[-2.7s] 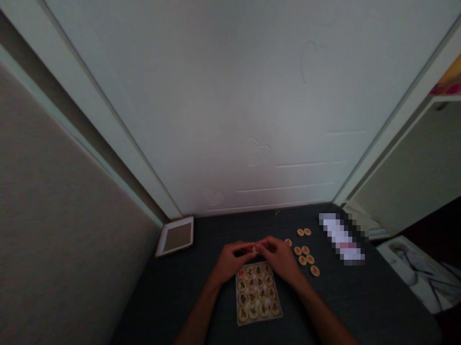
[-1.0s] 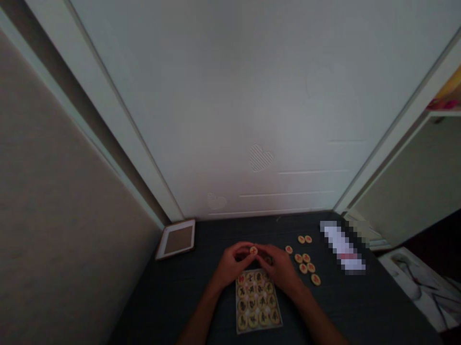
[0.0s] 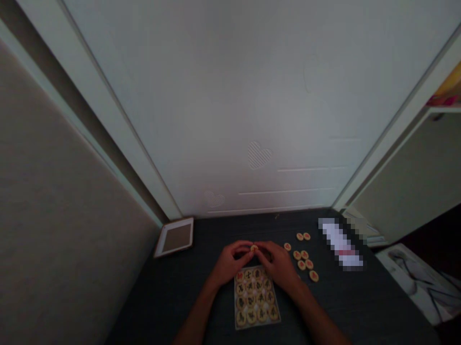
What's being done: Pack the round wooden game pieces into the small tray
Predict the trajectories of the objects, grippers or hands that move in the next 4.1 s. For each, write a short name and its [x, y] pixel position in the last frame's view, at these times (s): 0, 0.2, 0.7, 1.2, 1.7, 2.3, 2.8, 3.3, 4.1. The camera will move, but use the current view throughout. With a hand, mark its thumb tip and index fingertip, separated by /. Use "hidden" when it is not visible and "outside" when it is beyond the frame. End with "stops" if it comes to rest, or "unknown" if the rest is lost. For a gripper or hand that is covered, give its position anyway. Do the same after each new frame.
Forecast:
round wooden piece with red character: [254, 248] [256, 249] [255, 249] [255, 249] [255, 251] [253, 260] [242, 290] stops
left hand: [254, 254]/[255, 246] [255, 255]/[256, 248] [254, 254]/[255, 247] [254, 254]/[255, 246] [252, 252]/[255, 248] [247, 245]/[248, 246] stops
right hand: [256, 252]/[252, 247] [256, 250]/[256, 250] [257, 252]/[254, 248] [258, 253]/[254, 248] [256, 256]/[252, 248] [255, 266]/[253, 262] [245, 299]/[244, 297] [246, 298]/[243, 296] [260, 284]/[255, 282]

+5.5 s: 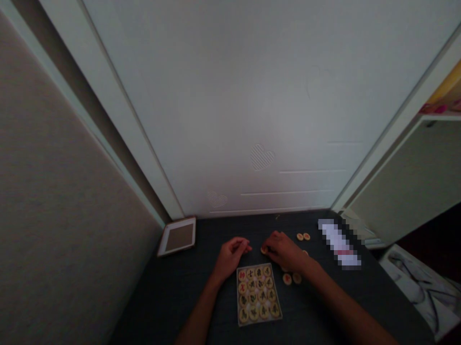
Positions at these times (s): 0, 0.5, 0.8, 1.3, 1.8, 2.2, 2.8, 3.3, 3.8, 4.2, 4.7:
round wooden piece with red character: [264, 250] [251, 247] [253, 246] [256, 247] [258, 245] [255, 248] [255, 247] [257, 250] [257, 252] [255, 254] [252, 273]
left hand: [248, 242]/[249, 244] [251, 246]/[252, 244] [252, 246]/[253, 243] [254, 251]/[254, 245] [254, 251]/[254, 247] [254, 250]/[255, 246] [254, 251]/[255, 245] [254, 251]/[255, 251] [254, 251]/[254, 247] [251, 246]/[253, 248] [249, 244]/[251, 246]
right hand: [266, 253]/[263, 253] [254, 253]/[247, 243] [256, 252]/[252, 245] [257, 251]/[255, 245] [261, 246]/[258, 242] [256, 254]/[254, 245] [258, 252]/[254, 245] [258, 252]/[258, 250] [258, 255]/[256, 248] [259, 260]/[256, 255] [255, 279]/[253, 275]

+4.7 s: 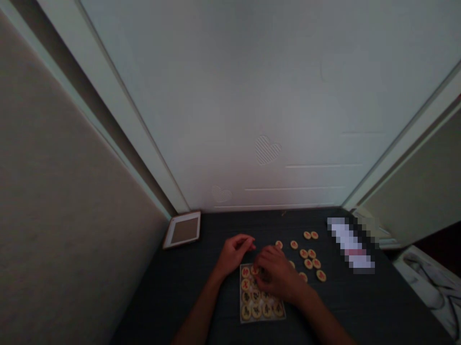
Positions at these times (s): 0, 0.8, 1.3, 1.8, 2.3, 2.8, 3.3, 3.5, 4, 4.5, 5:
left hand: [253, 240]/[255, 242] [252, 240]/[254, 242] [253, 241]/[254, 242] [248, 233]/[253, 241] [246, 327]/[235, 279] [247, 318]/[241, 278] [248, 317]/[240, 277] [249, 320]/[246, 284] [249, 319]/[242, 281] [236, 292]/[237, 276] [236, 286]/[237, 274]
right hand: [259, 276]/[256, 273] [255, 279]/[257, 275] [289, 256]/[284, 253] [310, 292]/[305, 281] [309, 287]/[303, 279] [308, 286]/[303, 280] [306, 287]/[301, 277] [307, 287]/[302, 277] [307, 288]/[302, 278] [306, 287]/[303, 276] [335, 290]/[328, 279]

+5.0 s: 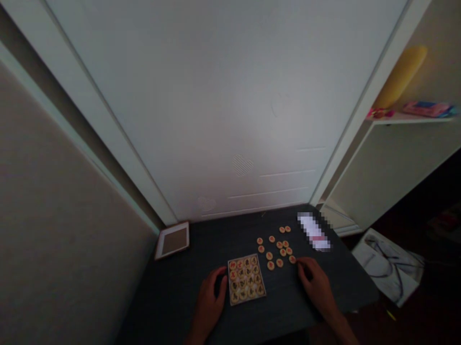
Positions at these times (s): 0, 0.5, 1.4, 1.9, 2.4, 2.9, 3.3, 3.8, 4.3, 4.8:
left hand: [225, 280]/[225, 271] [224, 280]/[225, 271] [246, 272]/[249, 269] [235, 265]/[238, 262] [239, 266]/[243, 256] [226, 269]/[227, 261] [238, 276]/[244, 267] [226, 276]/[231, 266] [225, 289]/[229, 280] [235, 285]/[238, 277]
right hand: [300, 268]/[296, 261] [293, 264]/[292, 255] [284, 276]/[280, 268] [283, 274]/[280, 266] [283, 274]/[280, 267] [297, 259]/[295, 252] [292, 261]/[289, 252] [300, 257]/[293, 249] [298, 261]/[296, 255] [294, 263]/[291, 256]

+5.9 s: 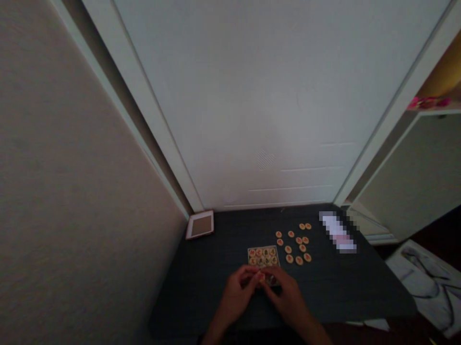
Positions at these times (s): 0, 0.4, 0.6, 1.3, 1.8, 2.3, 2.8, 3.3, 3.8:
round wooden piece with red character: [261, 277] [268, 269] [273, 265] [252, 271] [253, 271] [253, 271] [253, 271] hidden hidden
left hand: [261, 275]/[262, 275] [253, 278]/[254, 276] [250, 274]/[251, 272] [250, 270]/[250, 272] [251, 270]/[251, 269] [254, 272]/[252, 272] [254, 269]/[251, 271] [251, 265]/[247, 268] [249, 262]/[247, 267]
right hand: [263, 284]/[259, 274] [268, 271]/[264, 269] [271, 264]/[270, 263] [255, 269]/[254, 270] [270, 260]/[265, 260] [303, 262]/[300, 261] [314, 259]/[312, 256] [311, 264]/[308, 256] [312, 264]/[309, 260]

